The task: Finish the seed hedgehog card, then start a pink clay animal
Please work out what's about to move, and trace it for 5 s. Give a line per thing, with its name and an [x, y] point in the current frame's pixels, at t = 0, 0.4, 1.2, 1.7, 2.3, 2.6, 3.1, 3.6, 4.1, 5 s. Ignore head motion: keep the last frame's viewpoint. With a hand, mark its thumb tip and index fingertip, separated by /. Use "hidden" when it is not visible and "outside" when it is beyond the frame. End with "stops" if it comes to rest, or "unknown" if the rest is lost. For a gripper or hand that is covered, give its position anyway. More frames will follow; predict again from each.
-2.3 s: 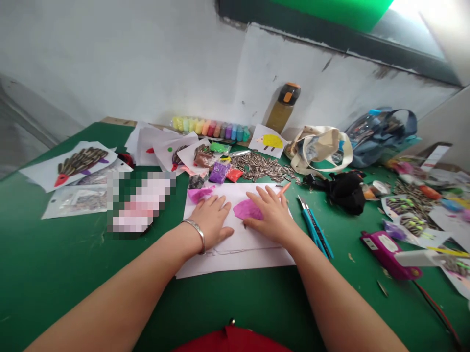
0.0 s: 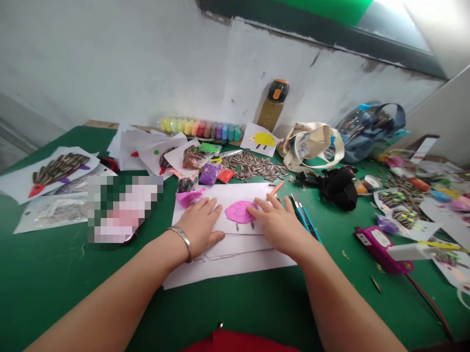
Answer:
right hand: [269, 222]/[248, 208] [270, 219]/[251, 207] [263, 215]/[245, 204] [259, 214]/[241, 202] [260, 213]/[242, 202] [259, 215]/[240, 206] [255, 215]/[237, 206] [249, 217]/[231, 208] [242, 219]/[227, 214] [253, 225]/[233, 217]

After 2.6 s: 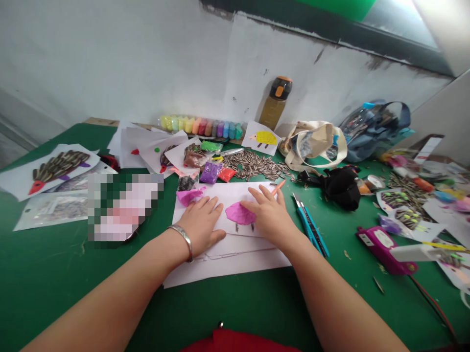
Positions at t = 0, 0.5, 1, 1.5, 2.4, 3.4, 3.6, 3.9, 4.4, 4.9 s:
right hand: [260, 214]/[242, 205] [256, 213]/[238, 204] [251, 216]/[232, 206] [243, 218]/[228, 212] [254, 223]/[235, 216] [257, 222]/[237, 211] [259, 220]/[239, 208] [268, 217]/[247, 202] [264, 218]/[244, 205] [259, 218]/[240, 210]

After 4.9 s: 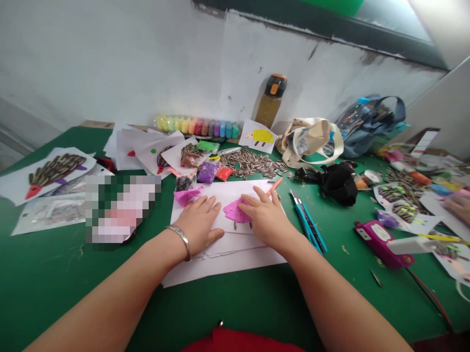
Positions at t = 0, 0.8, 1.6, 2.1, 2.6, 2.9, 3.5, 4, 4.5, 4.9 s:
left hand: [221, 230]/[221, 206] [220, 230]/[220, 206] [221, 230]/[220, 205] [221, 230]/[220, 206] [221, 230]/[220, 206] [220, 230]/[220, 207] [217, 226]/[219, 211] [217, 224]/[216, 216] [216, 225]/[215, 218] [225, 219]/[223, 214]
right hand: [257, 216]/[237, 208] [231, 240]/[234, 212] [273, 219]/[253, 203] [273, 219]/[253, 204] [271, 212]/[255, 199] [285, 193]/[275, 193] [277, 187]/[267, 190] [270, 183]/[265, 183] [265, 179]/[259, 181] [257, 198]/[250, 200]

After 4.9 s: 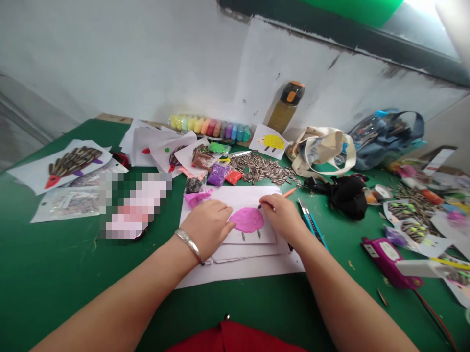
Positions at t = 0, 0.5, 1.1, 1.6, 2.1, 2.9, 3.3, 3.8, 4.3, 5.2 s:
left hand: [235, 223]/[231, 218] [237, 235]/[236, 211] stops
right hand: [266, 204]/[259, 205] [267, 205]/[262, 210] [261, 205]/[254, 208] [263, 207]/[257, 211] [266, 208]/[262, 212] [269, 212]/[265, 217] [270, 214]/[266, 219] [263, 206]/[258, 210] [255, 205]/[249, 209] [251, 206]/[247, 210]

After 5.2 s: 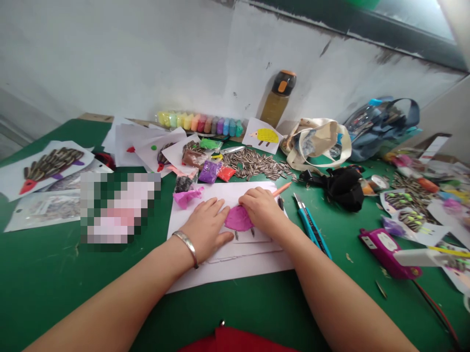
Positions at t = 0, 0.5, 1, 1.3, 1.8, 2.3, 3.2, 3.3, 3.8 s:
small dark sunflower seed: hidden hidden hidden hidden hidden hidden [241, 198] [245, 203] [254, 214]
right hand: [245, 203]/[241, 208] [244, 205]/[240, 208] [241, 204]/[237, 207] [241, 205]/[236, 208] [237, 206]/[234, 209] [235, 208]/[233, 210] [245, 197]/[241, 202] [251, 200]/[246, 205] [260, 217]/[253, 217]

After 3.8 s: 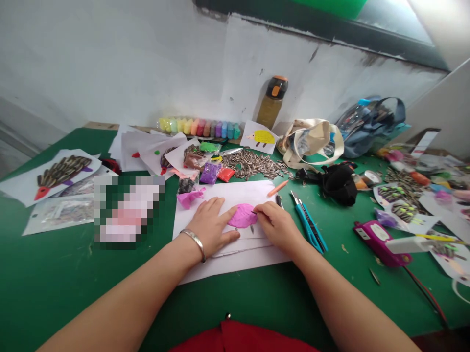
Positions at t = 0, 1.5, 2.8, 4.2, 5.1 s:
small dark sunflower seed: [253, 211] [257, 223] [256, 213] hidden hidden
left hand: [237, 232]/[236, 208] [244, 234]/[236, 203] stops
right hand: [260, 213]/[253, 214] [261, 220]/[253, 223] [264, 212]/[256, 215] [254, 225]/[248, 230] [248, 227]/[244, 232]

